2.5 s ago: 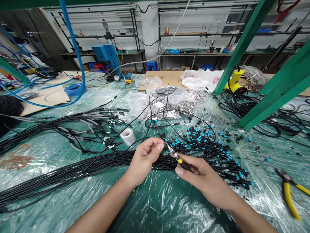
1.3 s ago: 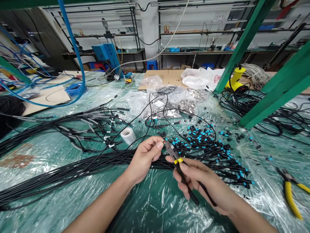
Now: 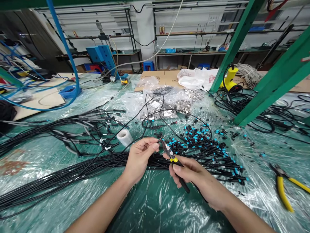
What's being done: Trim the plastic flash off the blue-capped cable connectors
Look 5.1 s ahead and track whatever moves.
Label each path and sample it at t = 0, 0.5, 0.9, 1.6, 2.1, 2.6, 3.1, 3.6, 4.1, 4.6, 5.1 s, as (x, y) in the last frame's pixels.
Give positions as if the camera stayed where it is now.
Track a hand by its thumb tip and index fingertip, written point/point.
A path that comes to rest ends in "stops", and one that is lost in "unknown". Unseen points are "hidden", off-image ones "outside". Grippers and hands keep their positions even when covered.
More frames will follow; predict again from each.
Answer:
black-handled cutters with yellow collars: (175, 162) (174, 163) (177, 167) (175, 162) (174, 165) (176, 157) (191, 161) (184, 161) (188, 160) (184, 165) (185, 157)
left hand: (158, 144)/(157, 141) (159, 145)/(157, 144) (159, 146)/(159, 146) (158, 146)/(159, 146) (157, 148)/(159, 148) (156, 145)/(157, 144) (167, 160)/(172, 159) (170, 160)/(171, 163) (169, 158)/(173, 157) stops
right hand: (174, 165)/(165, 166) (172, 168)/(164, 167) (178, 170)/(164, 164) (173, 167)/(164, 156) (173, 169)/(163, 158) (174, 164)/(170, 146) (178, 159)/(177, 152) (182, 161)/(177, 154) (180, 160)/(178, 154) (186, 163)/(177, 156) (182, 159)/(177, 151)

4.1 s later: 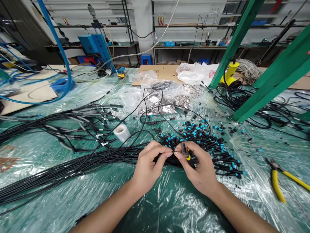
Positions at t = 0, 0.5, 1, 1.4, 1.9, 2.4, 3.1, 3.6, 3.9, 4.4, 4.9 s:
black-handled cutters with yellow collars: (187, 155) (183, 160) (184, 153) (187, 152) (186, 152) (185, 155) (179, 155) (179, 157) (181, 157) (183, 159) (185, 150)
left hand: (168, 153)/(172, 152) (168, 154)/(172, 154) (170, 153)/(172, 155) (171, 152)/(172, 151) (170, 153)/(173, 154) (168, 155)/(172, 153) (159, 143)/(163, 141) (159, 145)/(163, 145) (161, 146)/(163, 146) (163, 148)/(165, 149) (160, 142)/(163, 146)
right hand: (179, 155)/(177, 150) (185, 158)/(176, 152) (181, 154)/(177, 147) (178, 152)/(178, 145) (178, 153)/(177, 147) (177, 154)/(176, 147) (172, 162)/(168, 157) (173, 166)/(171, 165) (176, 166)/(176, 167) (179, 169)/(173, 166) (178, 155)/(173, 143)

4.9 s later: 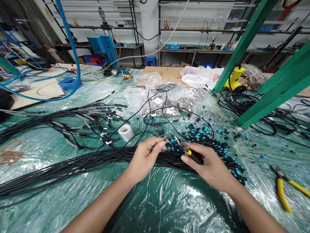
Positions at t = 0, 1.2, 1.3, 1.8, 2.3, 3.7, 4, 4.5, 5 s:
black-handled cutters with yellow collars: (189, 153) (182, 152) (183, 152) (183, 152) (186, 150) (183, 151) (183, 152) (185, 153) (183, 155)
left hand: (164, 143)/(167, 148) (168, 147)/(171, 149) (167, 147)/(171, 150) (167, 148)/(172, 148) (167, 146)/(166, 142) (167, 144)/(166, 152) (167, 146)/(165, 154) (167, 145)/(167, 152) (165, 146)/(165, 148)
right hand: (183, 157)/(178, 145) (183, 156)/(180, 139) (183, 156)/(179, 139) (183, 156)/(178, 142) (184, 154)/(180, 140) (183, 155)/(180, 138) (182, 156)/(177, 140) (184, 156)/(178, 143) (176, 160)/(173, 151)

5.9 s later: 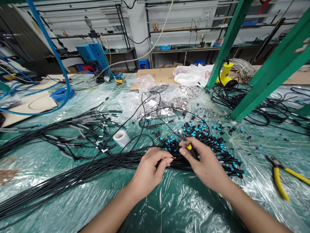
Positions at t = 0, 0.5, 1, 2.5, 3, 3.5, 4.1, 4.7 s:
black-handled cutters with yellow collars: (189, 147) (186, 147) (196, 144) (179, 163) (178, 162) (178, 162) (209, 130) (231, 121)
thin black connector cable: (140, 135) (141, 134) (140, 133) (141, 135) (141, 135) (140, 136) (143, 124) (151, 106)
left hand: (169, 159)/(172, 161) (169, 161)/(173, 160) (168, 159)/(172, 157) (163, 150)/(161, 155) (163, 150)/(161, 155) (163, 150)/(161, 155) (161, 138)/(162, 137) (173, 101)/(168, 103)
right hand: (181, 149)/(181, 148) (177, 155)/(177, 152) (187, 148)/(185, 146) (173, 174)/(170, 170) (173, 173)/(172, 171) (172, 171)/(170, 169) (202, 133)/(202, 124) (226, 122)/(226, 114)

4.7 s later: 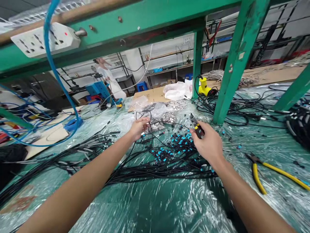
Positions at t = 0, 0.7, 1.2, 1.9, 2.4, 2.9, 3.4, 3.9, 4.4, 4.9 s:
black-handled cutters with yellow collars: (197, 127) (194, 129) (195, 130) (206, 130) (197, 127) (162, 158) (154, 164) (154, 165) (152, 166) (156, 167)
thin black connector cable: (144, 123) (138, 121) stops
thin black connector cable: hidden (142, 148) (106, 143) (171, 141) (160, 135) (136, 154) (134, 158) (136, 160) stops
left hand: (153, 119)/(152, 120) (142, 150)/(145, 150) (115, 129)/(112, 133) (179, 144)/(177, 141) (163, 133)/(166, 136) (138, 150)/(142, 154) (138, 154)/(144, 155) (140, 157)/(146, 156) (139, 158)/(144, 160) (139, 158)/(144, 159)
right hand: (193, 130)/(194, 122) (191, 131)/(192, 124) (191, 131)/(193, 124) (200, 124)/(198, 124) (193, 124)/(190, 123) (157, 164)/(158, 161) (147, 171)/(154, 163) (146, 172)/(153, 161) (145, 174)/(150, 161) (153, 175)/(154, 165)

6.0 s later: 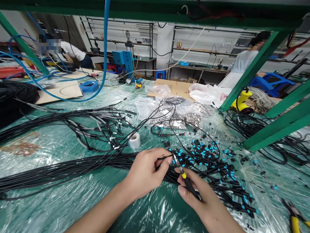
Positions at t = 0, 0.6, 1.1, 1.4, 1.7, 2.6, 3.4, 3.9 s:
black-handled cutters with yellow collars: (185, 177) (186, 182) (185, 182) (184, 181) (184, 177) (185, 183) stops
left hand: (170, 159)/(172, 162) (169, 163)/(173, 167) (169, 164)/(172, 167) (169, 162)/(171, 166) (170, 160)/(171, 165) (171, 163)/(171, 168) (173, 163)/(169, 173) (173, 163)/(170, 174)
right hand: (180, 184)/(176, 170) (182, 194)/(177, 176) unknown

